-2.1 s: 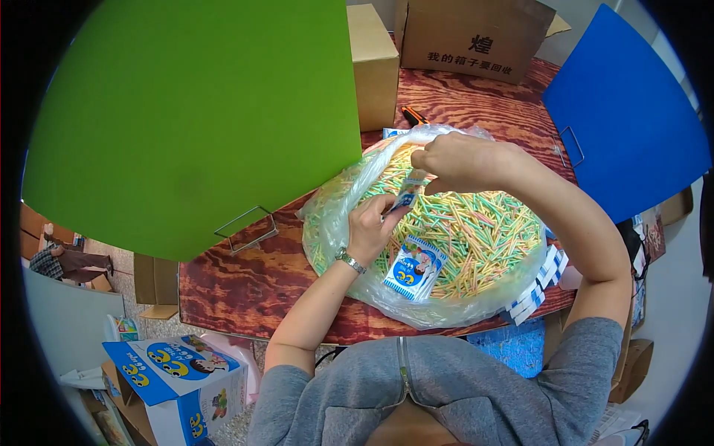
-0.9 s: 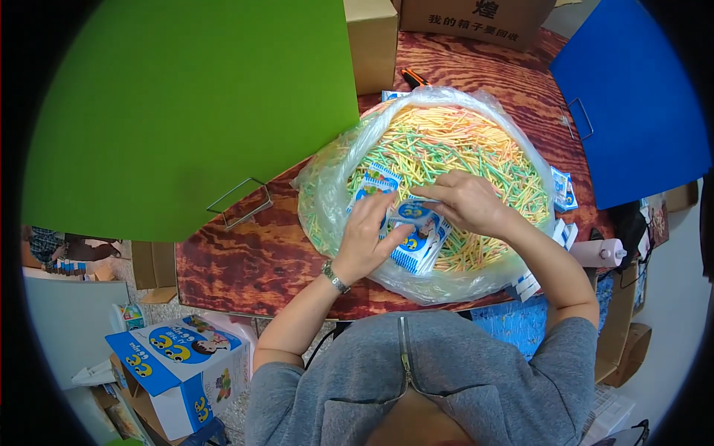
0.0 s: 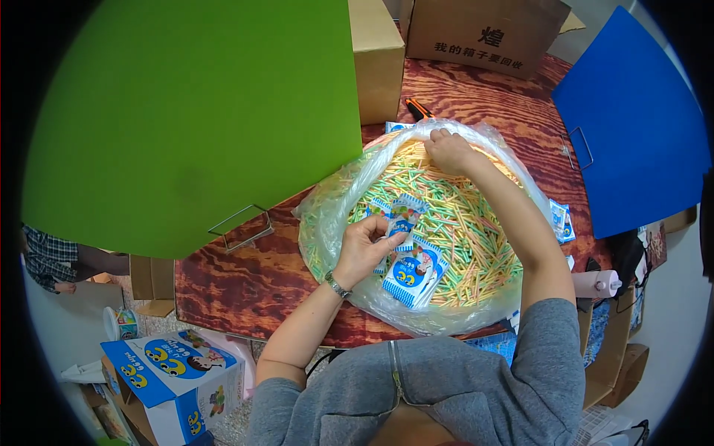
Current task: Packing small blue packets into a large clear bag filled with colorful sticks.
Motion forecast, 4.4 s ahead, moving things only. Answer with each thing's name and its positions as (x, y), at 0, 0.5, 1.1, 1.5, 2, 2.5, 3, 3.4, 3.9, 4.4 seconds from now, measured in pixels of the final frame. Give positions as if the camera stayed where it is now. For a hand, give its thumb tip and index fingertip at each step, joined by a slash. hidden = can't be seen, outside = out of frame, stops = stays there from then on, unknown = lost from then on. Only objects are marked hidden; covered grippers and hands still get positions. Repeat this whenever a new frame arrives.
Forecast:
small blue and white packet: (403, 220) (401, 212) (395, 202) (401, 210) (403, 211) (384, 244) (366, 246) (372, 238) stops
small blue and white packet: (413, 272) (413, 272) (413, 272) (413, 272) (413, 272) (413, 272) (409, 271) (415, 263) (413, 240) (400, 218)
bunch of colorful sticks: hidden hidden (426, 178) (428, 194) (421, 189) hidden hidden hidden hidden hidden
left hand: (403, 237)/(395, 238) (399, 230)/(388, 230) (397, 214)/(380, 217) (395, 217)/(382, 217) (403, 218)/(396, 211) (383, 244)/(378, 222) (379, 268)/(380, 255) (400, 260)/(391, 252) (410, 252)/(400, 254) (396, 238)/(392, 236)
right hand: (436, 155)/(433, 149) (442, 155)/(441, 146) (439, 186)/(447, 181) (446, 199)/(452, 190) (432, 196)/(423, 163) (397, 216)/(393, 204) (410, 246)/(419, 226) (429, 248)/(425, 236) (424, 234)/(423, 224) (433, 155)/(433, 150)

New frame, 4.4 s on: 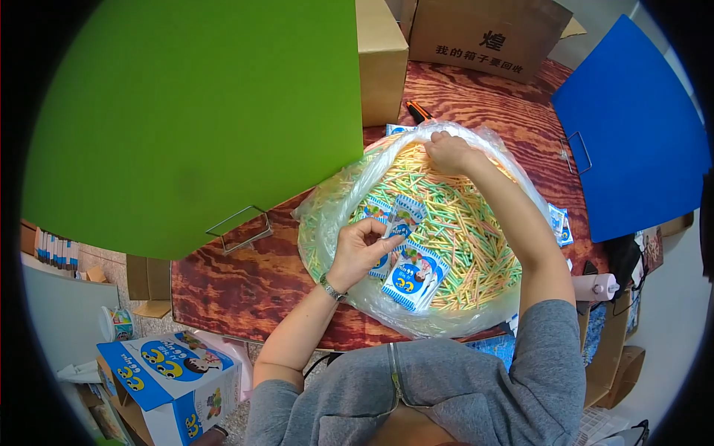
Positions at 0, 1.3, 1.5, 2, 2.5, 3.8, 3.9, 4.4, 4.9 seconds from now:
small blue and white packet: (403, 221) (395, 182) (434, 173) (401, 197) (405, 197) (400, 207) (394, 204) stops
bunch of colorful sticks: hidden (451, 166) (463, 200) (474, 166) (440, 182) (408, 189) hidden hidden hidden
left hand: (398, 241)/(394, 239) (401, 196)/(402, 188) (432, 189)/(433, 188) (402, 210)/(399, 211) (401, 212)/(395, 211) (395, 221)/(391, 216) (388, 219)/(387, 216) (386, 227)/(387, 215) (398, 219)/(391, 215)
right hand: (434, 158)/(434, 153) (448, 172)/(454, 178) (449, 194)/(448, 202) (463, 174)/(460, 183) (443, 185)/(456, 183) (407, 187)/(409, 174) (414, 168)/(413, 156) (447, 208)/(457, 199) (450, 194)/(455, 190)

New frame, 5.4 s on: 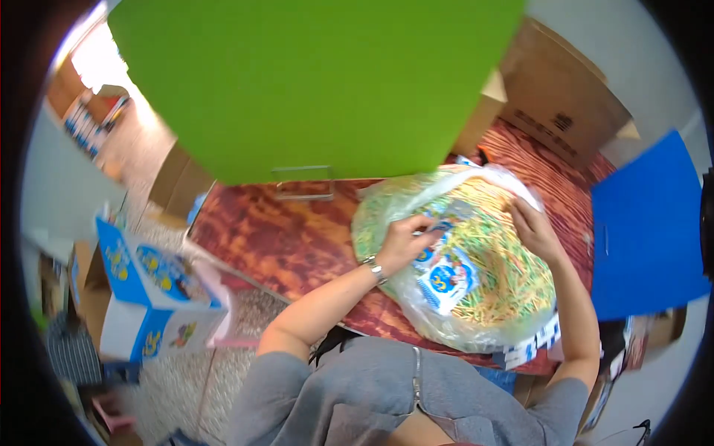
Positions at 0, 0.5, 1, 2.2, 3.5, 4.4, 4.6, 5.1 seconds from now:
small blue and white packet: (446, 217) (449, 219) (460, 219) (446, 219) (430, 240) stops
small blue and white packet: (447, 279) (447, 279) (447, 279) (447, 279) (450, 277) (458, 253) (463, 244) (454, 251)
left hand: (437, 235)/(436, 229) (439, 234)/(437, 227) (447, 242)/(441, 235) (436, 248)/(427, 239) (424, 274)/(428, 265) (453, 267)/(444, 264) (462, 262)/(452, 260) (447, 266)/(434, 257)
right hand: (511, 213)/(509, 216) (495, 208)/(499, 208) (467, 216)/(470, 210) (446, 230)/(440, 216) (464, 265)/(476, 260) (470, 255)/(470, 245) (470, 240)/(475, 234) (492, 192)/(494, 187)

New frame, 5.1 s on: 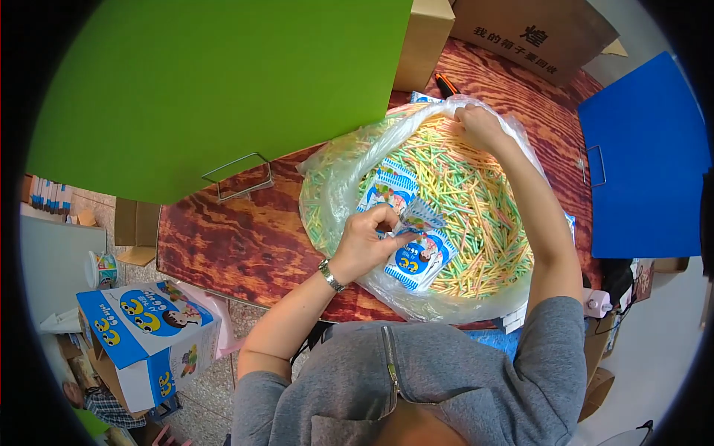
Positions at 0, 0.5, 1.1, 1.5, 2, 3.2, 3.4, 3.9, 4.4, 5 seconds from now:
small blue and white packet: (415, 220) (411, 218) (411, 204) (459, 161) (417, 171) (364, 205) (365, 205) (366, 212) (370, 227) (382, 213)
left hand: (410, 238)/(391, 232) (409, 236)/(392, 230) (413, 225)/(395, 220) (470, 178)/(449, 166) (431, 181)/(405, 179) (374, 207)/(355, 211) (374, 212)/(356, 213) (377, 220)/(363, 205) (364, 230)/(356, 210) (383, 238)/(385, 228)
right hand: (456, 125)/(457, 120) (459, 131)/(454, 125) (462, 134)/(453, 123) (452, 168)/(449, 180) (455, 154)/(448, 152) (405, 194)/(424, 182) (403, 191)/(422, 176) (408, 201)/(420, 178) (389, 202)/(387, 190) (432, 231)/(442, 222)

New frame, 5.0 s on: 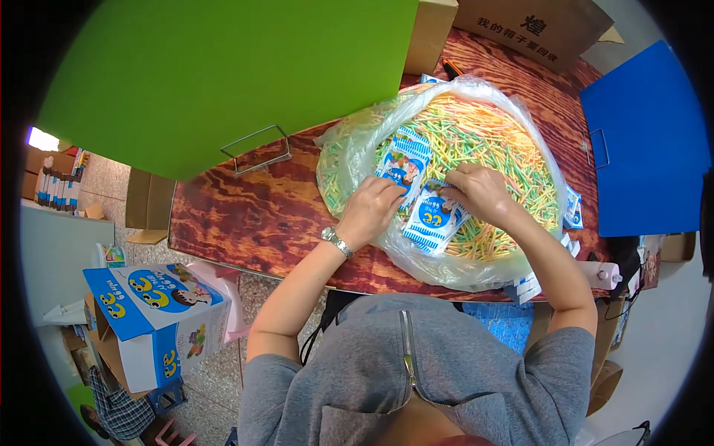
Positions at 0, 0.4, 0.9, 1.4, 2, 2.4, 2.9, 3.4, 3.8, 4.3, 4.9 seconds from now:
small blue and white packet: (400, 171) (429, 150) stops
small blue and white packet: (434, 215) (436, 200) (440, 184) (434, 176) (429, 171) (434, 161) (486, 111) (432, 127) (433, 130) (478, 113) (480, 146)
bunch of colorful sticks: hidden hidden hidden hidden hidden hidden hidden hidden hidden (504, 160) (505, 122)
left hand: (400, 202)/(401, 192) (429, 209)/(428, 204) (431, 202)/(423, 200) (427, 192)/(417, 189) (425, 189)/(413, 188) (434, 180)/(425, 181) (482, 121)/(483, 118) (435, 140)/(437, 135) (436, 145)/(437, 140) (476, 127)/(479, 121) (478, 159)/(482, 153)
right hand: (446, 195)/(455, 187) (450, 192)/(452, 189) (454, 188)/(452, 178) (475, 128)/(479, 115) (478, 135)/(478, 128) (484, 131)/(486, 125) (482, 120)/(479, 134) (483, 135)/(489, 129) (479, 130)/(481, 128) (491, 136)/(487, 151) (495, 115)/(486, 110)

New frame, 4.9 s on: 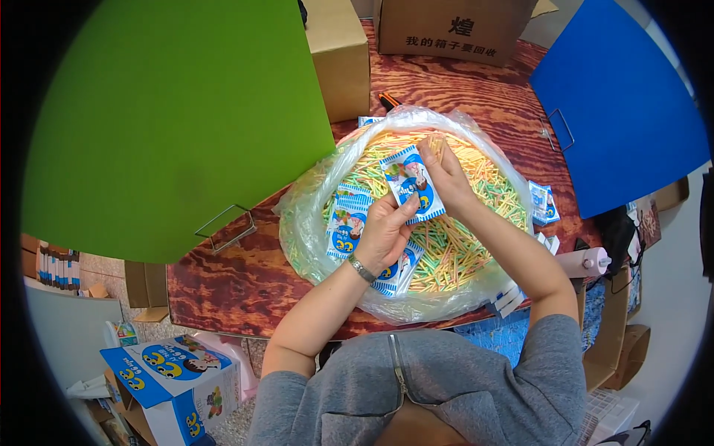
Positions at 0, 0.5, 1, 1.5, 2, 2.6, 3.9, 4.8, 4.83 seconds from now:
small blue and white packet: (412, 184) (401, 193) (394, 191) (387, 196) (387, 197) (388, 189) (350, 234) (353, 220) (353, 220)
small blue and white packet: (392, 268) (392, 268) (392, 268) (392, 268) (392, 268) (392, 268) (392, 268) (392, 236) (391, 235)
bunch of colorful sticks: (436, 149) (443, 157) (419, 175) (409, 182) (407, 186) (389, 173) hidden hidden hidden
left hand: (413, 197)/(418, 189) (402, 207)/(404, 201) (384, 212)/(372, 212) (369, 213)/(365, 210) (360, 216)/(361, 211) (377, 211)/(372, 203) (372, 270)/(367, 258) (389, 247)/(389, 253) (390, 247)/(388, 253)
right hand: (423, 146)/(415, 143) (430, 154)/(421, 158) (416, 187)/(384, 146) (417, 198)/(386, 160) (418, 201)/(388, 168) (393, 186)/(358, 144) (418, 229)/(422, 214) (398, 227)/(403, 221) (399, 226)/(403, 220)

